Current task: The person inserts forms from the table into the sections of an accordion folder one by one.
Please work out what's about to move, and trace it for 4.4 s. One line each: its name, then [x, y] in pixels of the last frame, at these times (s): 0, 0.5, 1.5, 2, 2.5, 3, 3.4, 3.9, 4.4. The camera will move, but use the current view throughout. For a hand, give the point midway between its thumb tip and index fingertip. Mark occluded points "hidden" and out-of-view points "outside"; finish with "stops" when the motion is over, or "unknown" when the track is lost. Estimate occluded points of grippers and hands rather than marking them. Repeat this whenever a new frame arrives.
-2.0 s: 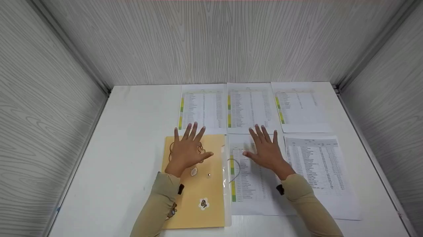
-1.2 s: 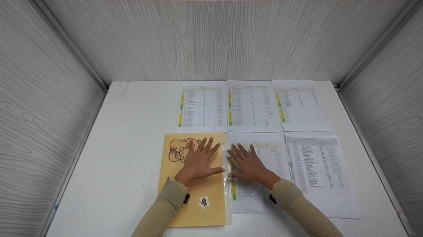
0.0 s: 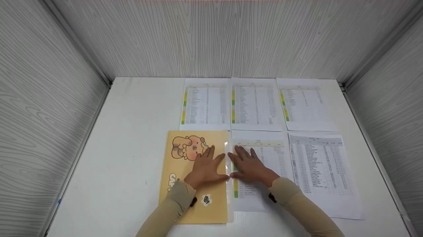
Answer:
left hand: [224, 161] [226, 162] [224, 158] [220, 157] [213, 155] [198, 149] [190, 150] stops

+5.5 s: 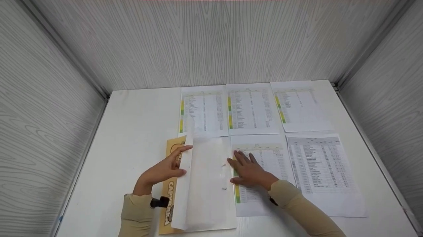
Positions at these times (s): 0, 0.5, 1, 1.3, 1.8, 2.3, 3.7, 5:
printed form with yellow-green stripe: [264, 174] [264, 174] [264, 174] [264, 174] [264, 174] [264, 174] [265, 175] [275, 170]

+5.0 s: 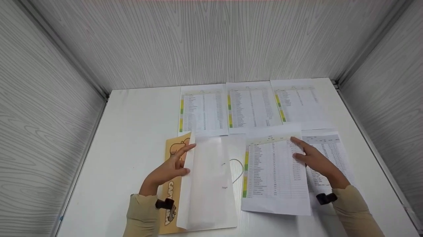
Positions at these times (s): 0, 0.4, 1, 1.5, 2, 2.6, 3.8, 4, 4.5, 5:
printed form with yellow-green stripe: [275, 169] [277, 161] [264, 154] [251, 153] [251, 148] [253, 140] [233, 164] [231, 167] [224, 169] [227, 171]
right hand: [289, 142] [295, 135] [286, 128] [271, 126] [273, 121] [278, 114] [252, 135] [249, 137] [239, 140] [242, 141]

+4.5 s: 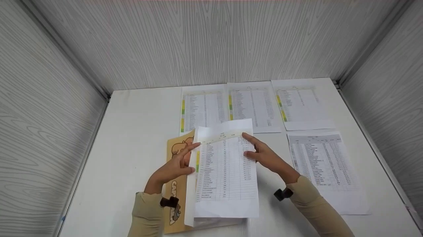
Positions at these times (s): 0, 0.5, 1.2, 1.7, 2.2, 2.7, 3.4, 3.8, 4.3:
printed form with yellow-green stripe: [225, 169] [228, 171] [219, 172] [217, 172] [210, 172] [206, 172] stops
right hand: [240, 140] [243, 141] [232, 143] [231, 143] [225, 145] [217, 145] [220, 149] [223, 146] [219, 149]

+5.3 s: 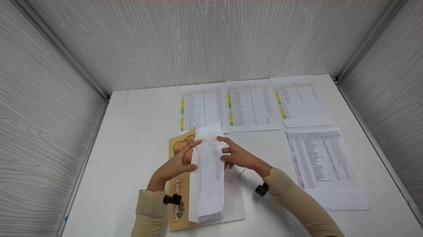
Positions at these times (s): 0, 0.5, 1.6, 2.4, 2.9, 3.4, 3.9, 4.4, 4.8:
right hand: [216, 144] [208, 145] [215, 147] [214, 146] [212, 148] [220, 145] [248, 139] [283, 136] [313, 138]

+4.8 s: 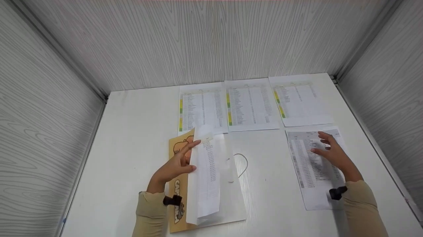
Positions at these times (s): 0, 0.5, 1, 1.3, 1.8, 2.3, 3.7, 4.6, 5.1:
printed form with gray header: [324, 167] [324, 167] [324, 167] [324, 166] [324, 168] [330, 163] [280, 122] [255, 135] [252, 145]
right hand: [312, 137] [327, 144] [329, 148] [329, 149] [337, 148] [347, 141] [303, 110] [277, 118] [270, 126]

